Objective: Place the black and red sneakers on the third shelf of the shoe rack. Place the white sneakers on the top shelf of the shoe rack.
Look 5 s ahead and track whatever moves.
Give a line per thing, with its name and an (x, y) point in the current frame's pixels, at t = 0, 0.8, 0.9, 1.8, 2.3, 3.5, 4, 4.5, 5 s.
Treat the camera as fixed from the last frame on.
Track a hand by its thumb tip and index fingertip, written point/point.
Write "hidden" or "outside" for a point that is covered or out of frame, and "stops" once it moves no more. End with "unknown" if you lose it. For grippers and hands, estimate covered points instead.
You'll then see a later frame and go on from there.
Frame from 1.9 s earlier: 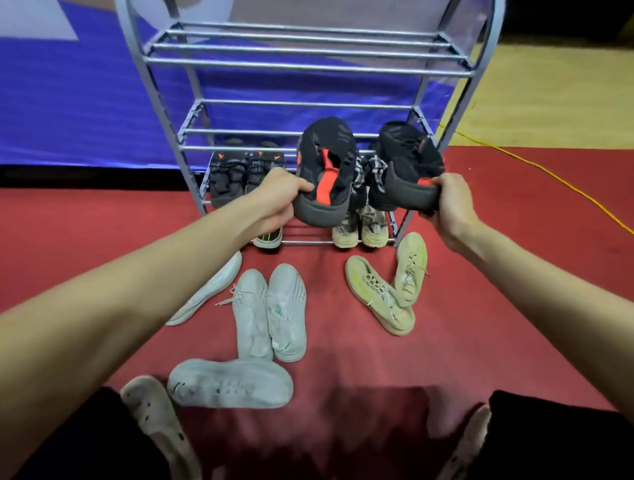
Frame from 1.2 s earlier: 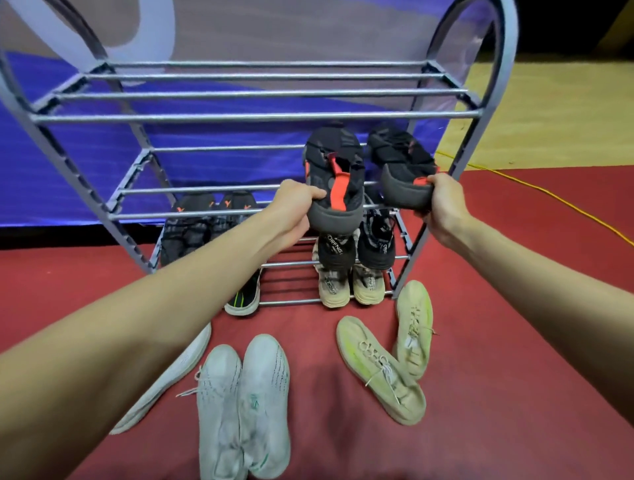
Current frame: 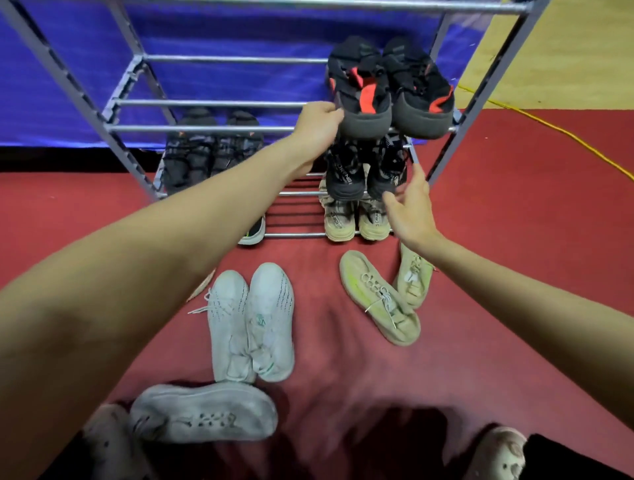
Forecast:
white sneaker with black lettering: (204, 413) (204, 413) (211, 419) (207, 327) (200, 353) (200, 353) (200, 353) (212, 340) (172, 332)
white sneaker with black lettering: (202, 286) (202, 286) (202, 286) (202, 286) (180, 281) (237, 275) (300, 295) (296, 310) (302, 272)
left hand: (338, 121)/(346, 127) (188, 407)/(195, 369) (182, 411)/(192, 378) (210, 346)/(214, 351) (143, 325)/(133, 317) (192, 311)/(203, 323) (211, 351)/(189, 354) (227, 362)/(212, 364) (184, 326)/(198, 322)
right hand: (388, 194)/(414, 163) (263, 400)/(275, 372) (264, 409)/(275, 387) (262, 326)/(268, 311) (220, 351)/(230, 322) (227, 323)/(228, 333) (293, 332)/(285, 335) (290, 340)/(283, 345) (299, 319)/(294, 302)

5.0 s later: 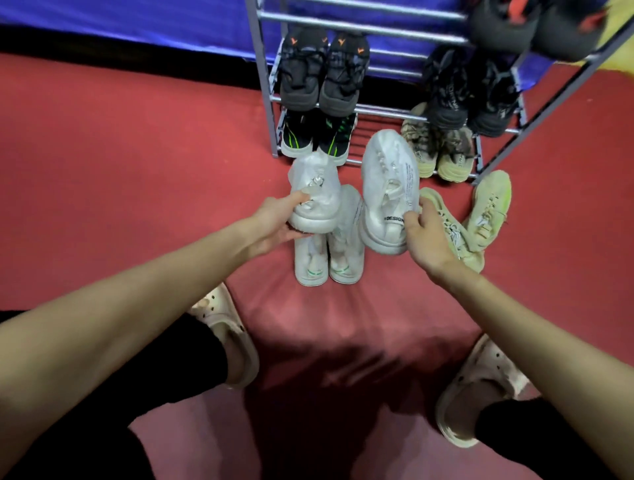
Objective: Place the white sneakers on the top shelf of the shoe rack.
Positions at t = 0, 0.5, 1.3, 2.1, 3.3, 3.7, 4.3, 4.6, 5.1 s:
white sneaker with black lettering: (315, 191) outside outside outside hidden hidden outside stops
white sneaker with black lettering: (389, 191) (459, 10) outside outside hidden hidden outside stops
white sneaker with green tab: (311, 257) (311, 257) (311, 257) (311, 257) (309, 232) (313, 220) (322, 33) outside outside
white sneaker with green tab: (347, 238) (347, 238) (347, 238) (347, 238) (345, 228) (354, 219) (466, 28) outside outside
left hand: (311, 198)/(315, 201) outside/(307, 21) outside outside/(289, 19) (318, 258)/(305, 262) (314, 221)/(308, 228) (295, 38)/(295, 86) outside outside
right hand: (408, 209)/(402, 197) (487, 49)/(473, 35) outside outside/(381, 9) (348, 263)/(352, 265) (368, 230)/(374, 239) (522, 72)/(521, 65) outside outside

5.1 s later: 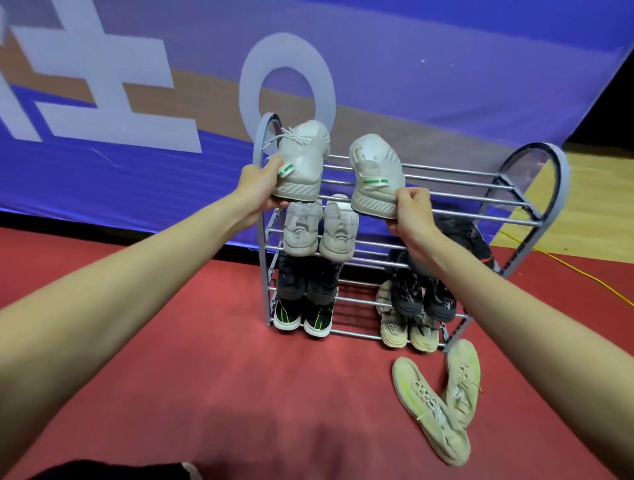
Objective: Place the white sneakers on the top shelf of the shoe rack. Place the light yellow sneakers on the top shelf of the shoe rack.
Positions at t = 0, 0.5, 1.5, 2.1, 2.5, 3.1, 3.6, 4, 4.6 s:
white sneaker with green tab: (300, 160) (305, 164) (313, 174) stops
white sneaker with green tab: (376, 176) (351, 168) (354, 175) stops
light yellow sneaker: (430, 410) (430, 410) (430, 410) (430, 410) (426, 404) (414, 399) (404, 415) (413, 363) (440, 237)
light yellow sneaker: (462, 381) (462, 381) (462, 381) (462, 381) (462, 377) (461, 383) (452, 417) (486, 378) (558, 258)
left hand: (284, 160)/(288, 175) (290, 166)/(294, 178) (322, 264)/(324, 264) (417, 427)/(407, 418) (453, 440)/(431, 447) (421, 432)/(411, 434) (398, 433)/(393, 436) (402, 391)/(404, 398) (433, 269)/(430, 272)
right hand: (398, 193)/(399, 194) (372, 175)/(371, 179) (396, 281)/(394, 270) (478, 433)/(480, 425) (466, 410)/(473, 422) (453, 406)/(465, 415) (462, 417)/(455, 422) (521, 391)/(504, 396) (619, 294)/(589, 296)

